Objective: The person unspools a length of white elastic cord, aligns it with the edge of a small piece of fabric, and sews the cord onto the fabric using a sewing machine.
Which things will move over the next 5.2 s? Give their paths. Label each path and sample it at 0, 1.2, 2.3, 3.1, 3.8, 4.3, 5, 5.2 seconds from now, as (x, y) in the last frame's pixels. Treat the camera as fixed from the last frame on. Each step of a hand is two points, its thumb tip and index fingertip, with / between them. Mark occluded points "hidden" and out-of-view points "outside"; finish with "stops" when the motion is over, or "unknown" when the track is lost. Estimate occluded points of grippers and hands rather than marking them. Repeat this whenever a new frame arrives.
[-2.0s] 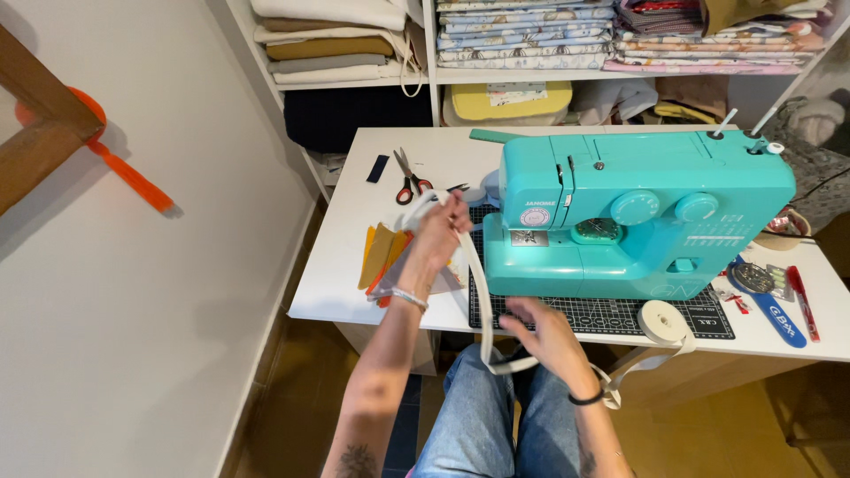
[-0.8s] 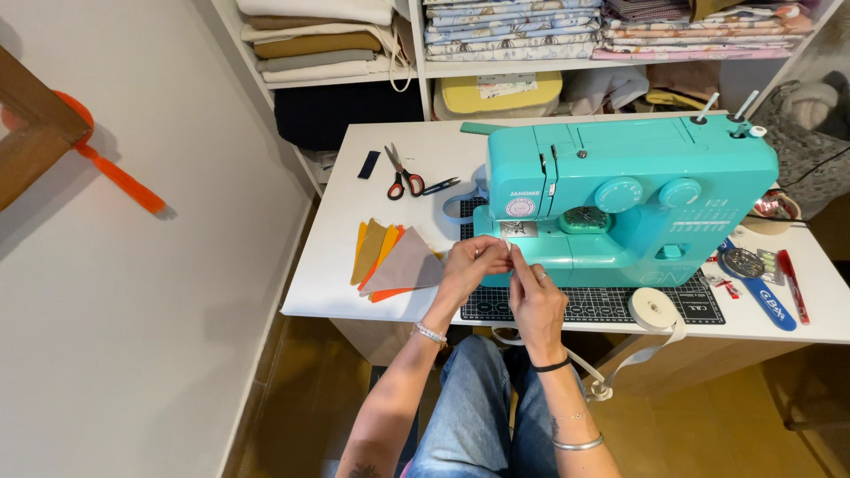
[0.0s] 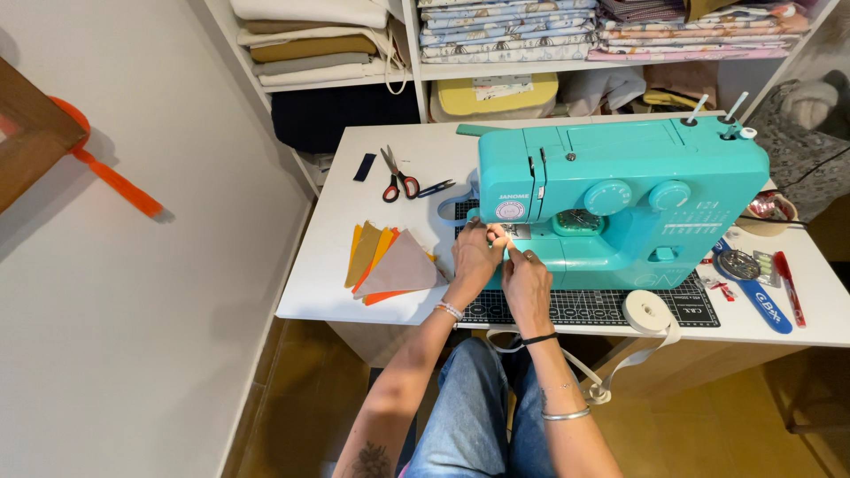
white elastic cord: (506, 247) (518, 280) (513, 263) (514, 256) stops
left hand: (502, 240)/(496, 241) (507, 251)/(503, 249) (501, 255)/(512, 252) (507, 259)/(510, 254) (506, 261)/(513, 254) stops
right hand: (511, 261)/(507, 250) (540, 219)/(546, 235) (517, 280)/(515, 273) (514, 280)/(514, 265) stops

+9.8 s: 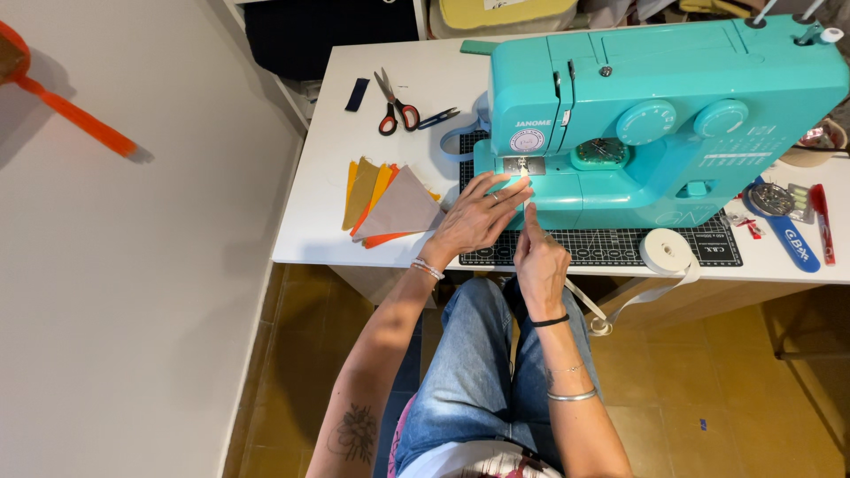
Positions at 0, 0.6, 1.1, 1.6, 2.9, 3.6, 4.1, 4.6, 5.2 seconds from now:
left hand: (518, 209)/(535, 192) (515, 208)/(535, 193) (515, 209)/(535, 193) (513, 211)/(536, 192) (517, 207)/(532, 192) (509, 213)/(530, 196) (511, 212)/(529, 193) (513, 213)/(529, 196) (503, 141)/(510, 135)

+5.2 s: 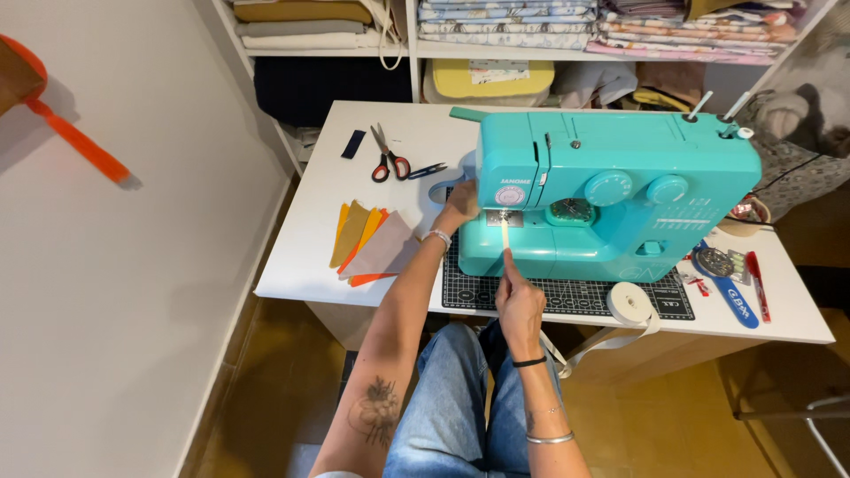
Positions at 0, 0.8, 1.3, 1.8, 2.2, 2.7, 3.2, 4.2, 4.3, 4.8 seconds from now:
left hand: (487, 196)/(494, 191) (400, 180)/(409, 177) (433, 207)/(420, 190) (400, 241)/(374, 226) (410, 227)/(403, 213) (498, 247)/(511, 243) (493, 250)/(508, 245) (379, 204)/(375, 205) (378, 200)/(375, 200) (353, 201)/(357, 192)

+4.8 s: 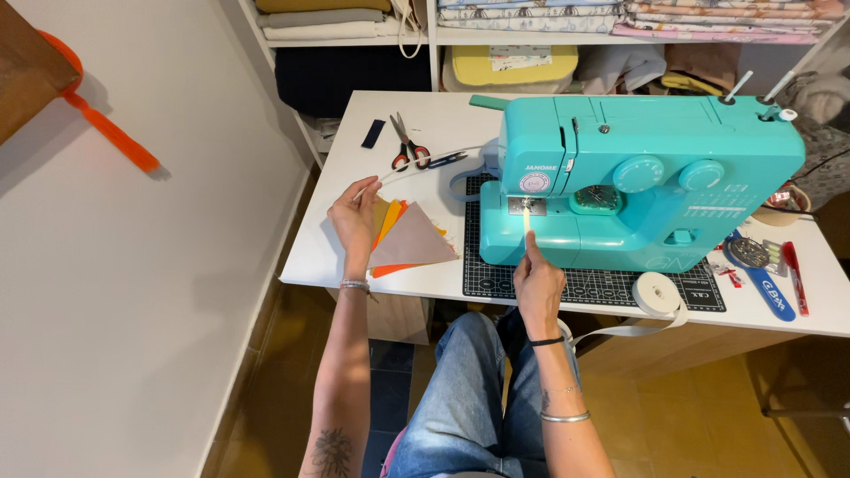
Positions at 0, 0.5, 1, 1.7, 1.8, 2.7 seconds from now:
left hand: (373, 188)/(377, 180) (360, 199)/(360, 194) (269, 279)/(267, 277) (243, 249)/(250, 244) (246, 243)/(252, 239) (436, 236)/(434, 220)

